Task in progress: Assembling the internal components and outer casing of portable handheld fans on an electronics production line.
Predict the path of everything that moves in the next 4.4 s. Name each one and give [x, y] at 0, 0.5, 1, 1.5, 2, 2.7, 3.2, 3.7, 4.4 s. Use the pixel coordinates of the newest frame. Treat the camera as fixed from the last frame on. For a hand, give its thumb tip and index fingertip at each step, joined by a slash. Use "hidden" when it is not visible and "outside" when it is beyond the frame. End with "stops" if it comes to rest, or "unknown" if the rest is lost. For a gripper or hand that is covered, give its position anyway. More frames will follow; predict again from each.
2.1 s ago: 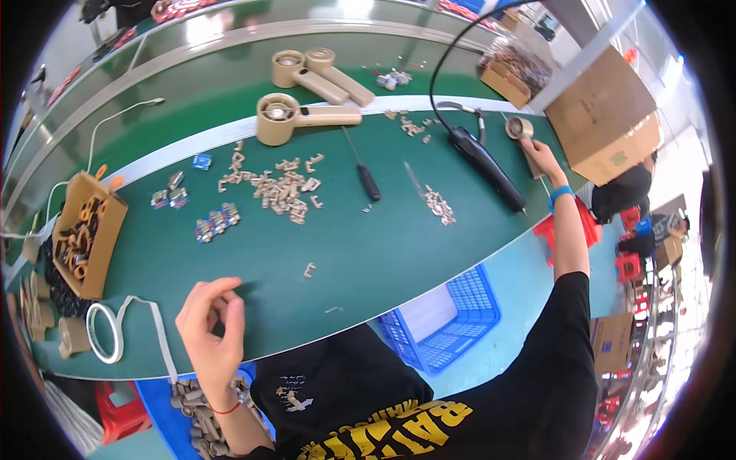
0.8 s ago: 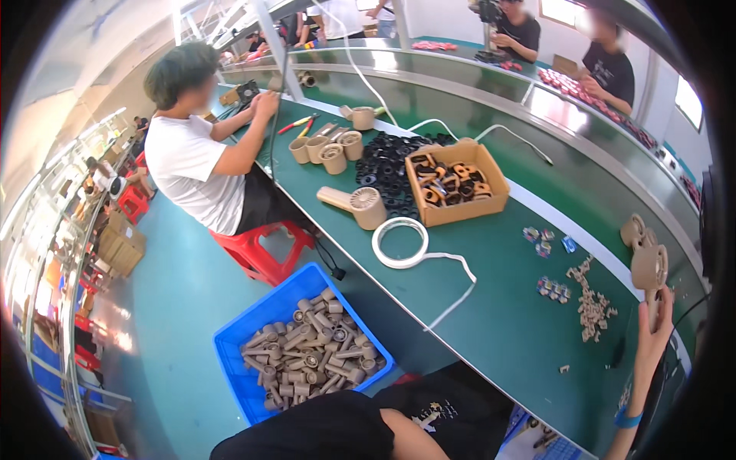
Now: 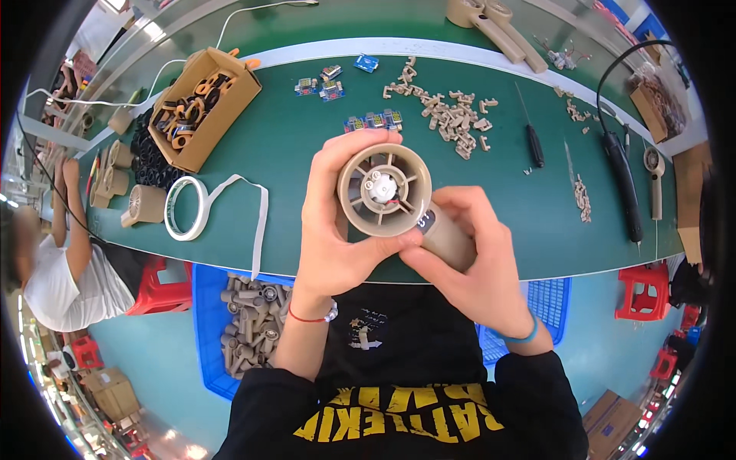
beige handheld fan with display: [412, 212] [537, 223] [544, 206] [551, 188] [638, 324] hidden hidden hidden [567, 266]
left hand: [434, 245]/[372, 130] [420, 254]/[382, 151] [398, 227]/[399, 206] [405, 227]/[405, 214] [403, 226]/[405, 218] [385, 231]/[389, 221] [379, 227]/[386, 218] [436, 231]/[441, 218] [442, 178]/[437, 170]
right hand: [419, 245]/[432, 201] [556, 234]/[515, 258] [612, 273]/[590, 261] [586, 200]/[532, 195] [586, 404]/[574, 390] [610, 407]/[597, 402] [629, 390]/[625, 391] [610, 406]/[581, 407] [588, 281]/[547, 259]

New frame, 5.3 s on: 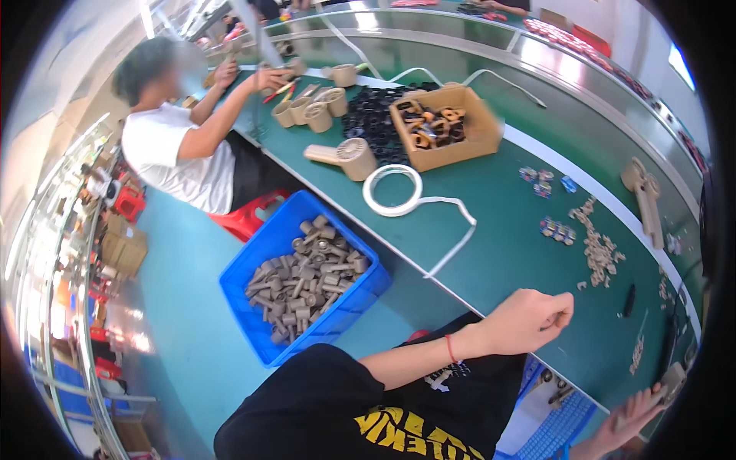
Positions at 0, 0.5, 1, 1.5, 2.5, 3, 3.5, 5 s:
beige handheld fan with display: hidden hidden hidden [644, 409] [661, 373] [670, 348] [555, 301] [548, 315]
left hand: [560, 329]/[562, 323] [554, 314]/[546, 317] [557, 333]/[560, 329] [560, 330]/[562, 327] [564, 338]/[586, 275] [566, 338]/[581, 279] [567, 275]/[562, 232] [542, 328]/[568, 242]

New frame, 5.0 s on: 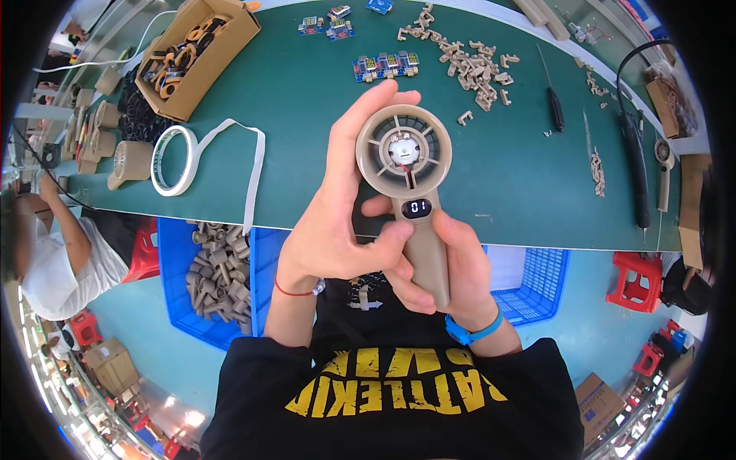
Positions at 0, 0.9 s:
beige handheld fan with display: [414, 200] [384, 221]
left hand: [412, 227]/[380, 82] [357, 239]/[318, 152]
right hand: [445, 194]/[364, 207] [438, 267]/[413, 225]

